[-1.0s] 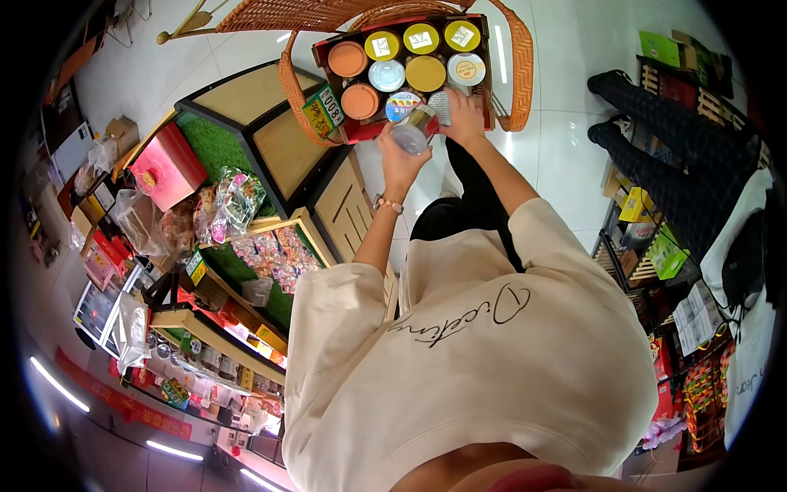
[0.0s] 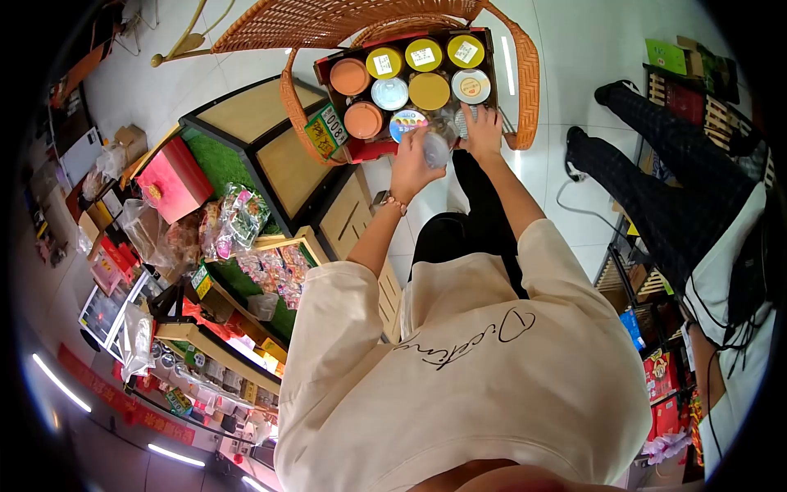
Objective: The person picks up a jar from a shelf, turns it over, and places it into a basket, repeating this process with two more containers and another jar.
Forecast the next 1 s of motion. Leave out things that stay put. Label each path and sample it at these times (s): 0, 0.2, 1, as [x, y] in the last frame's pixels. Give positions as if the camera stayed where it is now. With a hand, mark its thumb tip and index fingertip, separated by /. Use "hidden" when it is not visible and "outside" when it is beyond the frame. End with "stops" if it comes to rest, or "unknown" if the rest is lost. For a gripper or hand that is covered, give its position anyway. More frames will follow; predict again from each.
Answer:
clear plastic jar with dark contents: [437, 141] [443, 141] [360, 174]
left hand: [442, 169]/[425, 128] [445, 167]/[435, 125] [379, 188]/[338, 176]
right hand: [464, 141]/[464, 102] [461, 139]/[466, 101] [405, 148]/[416, 116]

